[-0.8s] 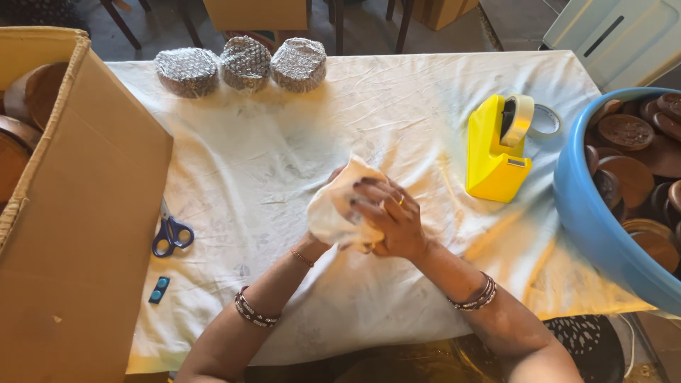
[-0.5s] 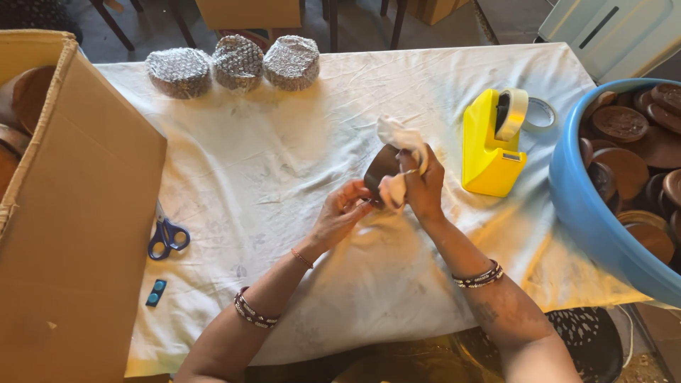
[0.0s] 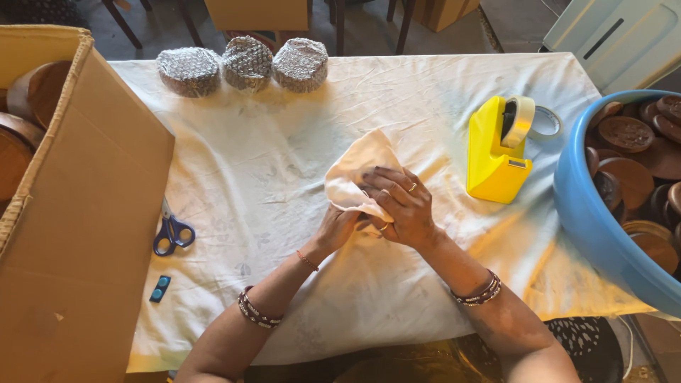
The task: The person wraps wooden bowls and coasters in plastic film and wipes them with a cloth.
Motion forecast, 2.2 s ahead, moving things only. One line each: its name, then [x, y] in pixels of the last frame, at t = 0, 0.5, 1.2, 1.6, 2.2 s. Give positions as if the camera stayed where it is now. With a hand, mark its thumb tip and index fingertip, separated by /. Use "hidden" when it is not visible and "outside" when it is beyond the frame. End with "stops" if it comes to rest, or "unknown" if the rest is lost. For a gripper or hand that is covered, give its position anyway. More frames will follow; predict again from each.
pale wiping cloth: [359, 176] [390, 182] [390, 183] [361, 192] [393, 160]
small dark wooden bowl: [364, 218] [373, 189] [375, 188] [320, 167] [353, 174]
left hand: [362, 203]/[371, 200] [374, 207]/[380, 196] [376, 206]/[380, 196] [330, 172]/[330, 164] [349, 190]/[354, 179]
right hand: [367, 206]/[368, 182] [394, 162]/[380, 169] [396, 161]/[381, 168] [361, 204]/[364, 171] [382, 179]/[385, 163]

